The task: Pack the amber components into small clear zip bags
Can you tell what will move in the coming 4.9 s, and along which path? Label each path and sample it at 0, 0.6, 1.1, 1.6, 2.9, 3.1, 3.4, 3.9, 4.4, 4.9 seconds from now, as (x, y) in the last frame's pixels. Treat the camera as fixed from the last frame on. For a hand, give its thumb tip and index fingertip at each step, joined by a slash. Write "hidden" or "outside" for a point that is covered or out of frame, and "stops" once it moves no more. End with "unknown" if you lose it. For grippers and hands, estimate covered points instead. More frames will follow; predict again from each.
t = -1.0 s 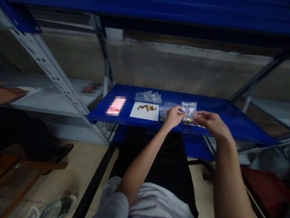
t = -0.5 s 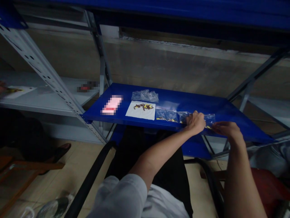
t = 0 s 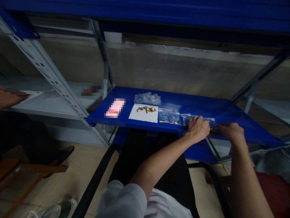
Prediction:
small clear zip bag: hidden hidden (148, 97) (149, 94) (141, 112) (143, 112) stops
left hand: (208, 125)/(207, 124) (151, 102)/(153, 100) (147, 103)/(146, 100) unknown
right hand: (217, 124)/(218, 127) (170, 107)/(169, 104) (154, 100)/(153, 97) (150, 90)/(152, 94) (145, 111)/(149, 112) (143, 112)/(148, 114) (144, 112)/(149, 114) (146, 112)/(148, 116) (147, 113)/(148, 116) (150, 113)/(150, 113)

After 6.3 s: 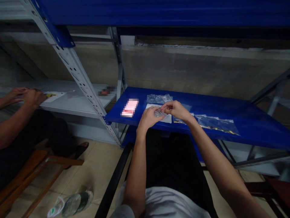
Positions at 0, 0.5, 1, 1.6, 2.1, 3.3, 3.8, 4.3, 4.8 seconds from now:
right hand: (163, 112)/(161, 111) (167, 109)/(165, 109) (169, 109)/(166, 109) (162, 111)/(160, 112) (169, 108)/(168, 107) (165, 109)/(163, 108) (168, 111)/(166, 111) (168, 111)/(167, 111) (162, 108)/(161, 110)

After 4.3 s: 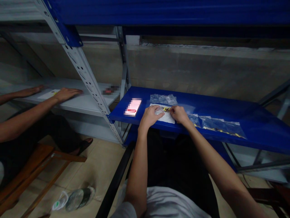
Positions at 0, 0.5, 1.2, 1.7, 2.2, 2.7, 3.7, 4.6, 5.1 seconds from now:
small clear zip bag: (159, 111) (159, 112) (157, 113) (156, 113) (158, 113) (154, 112) (164, 114) (180, 117) (182, 117)
left hand: (164, 113)/(161, 108) (165, 114)/(165, 108) (166, 112)/(161, 109) (165, 112)/(160, 109) (167, 114)/(163, 110) (162, 112)/(157, 108) (171, 118)/(168, 113) (183, 120)/(179, 112) (186, 118)/(183, 108)
right hand: (172, 111)/(170, 112) (165, 108)/(164, 110) (172, 110)/(169, 110) (173, 109)/(171, 110) (164, 110)/(162, 111) (165, 112)/(164, 112) (169, 112)/(167, 112) (182, 114)/(181, 115) (186, 115)/(185, 119)

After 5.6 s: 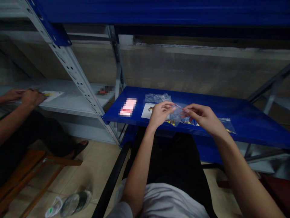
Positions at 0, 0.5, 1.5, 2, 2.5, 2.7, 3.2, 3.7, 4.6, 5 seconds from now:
small clear zip bag: (175, 116) (177, 114) (183, 115) (181, 118) (179, 119) (181, 119) (182, 116) (178, 110) (177, 104) (177, 106)
left hand: (176, 109)/(175, 106) (177, 107)/(175, 107) (181, 107)/(179, 109) (181, 108)/(179, 110) (181, 109)/(179, 111) (181, 110)/(180, 112) (182, 112)/(181, 110) (176, 111)/(175, 110) (172, 106)/(171, 101) (170, 104)/(168, 100)
right hand: (184, 111)/(183, 111) (184, 110)/(185, 110) (187, 108)/(189, 110) (182, 111)/(185, 114) (179, 112)/(180, 114) (180, 112)/(182, 115) (183, 109)/(185, 111) (180, 115)/(181, 114) (179, 107)/(180, 103) (181, 107)/(183, 103)

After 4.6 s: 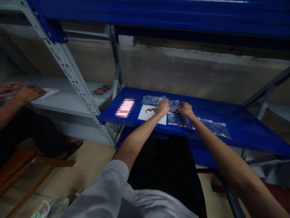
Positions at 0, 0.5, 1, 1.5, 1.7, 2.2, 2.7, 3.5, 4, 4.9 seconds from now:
small clear zip bag: hidden hidden (164, 101) (165, 101) (169, 96) (182, 102) (178, 102) (162, 113) (152, 108) (143, 108)
left hand: (170, 108)/(169, 103) (168, 106)/(166, 103) (167, 106)/(166, 105) (166, 98)/(166, 100) (168, 97)/(170, 98) (172, 107)/(171, 107) (170, 108)/(169, 108) (160, 111)/(161, 114) (155, 111)/(151, 101) (148, 111)/(144, 103)
right hand: (176, 110)/(178, 106) (178, 110)/(180, 106) (173, 108)/(171, 106) (169, 100)/(169, 103) (173, 90)/(169, 98) (179, 103)/(180, 102) (177, 102)/(177, 102) (163, 109)/(166, 107) (154, 106)/(158, 110) (147, 101)/(148, 107)

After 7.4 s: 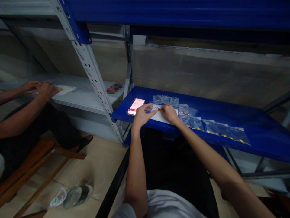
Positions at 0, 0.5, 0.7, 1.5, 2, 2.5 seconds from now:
small amber component: hidden (164, 104) (158, 106) hidden hidden hidden
right hand: (162, 110)/(160, 111) (165, 105)/(162, 105) (161, 107)/(158, 107) (160, 110)/(159, 111) (162, 107)/(160, 108) (158, 106)/(157, 108)

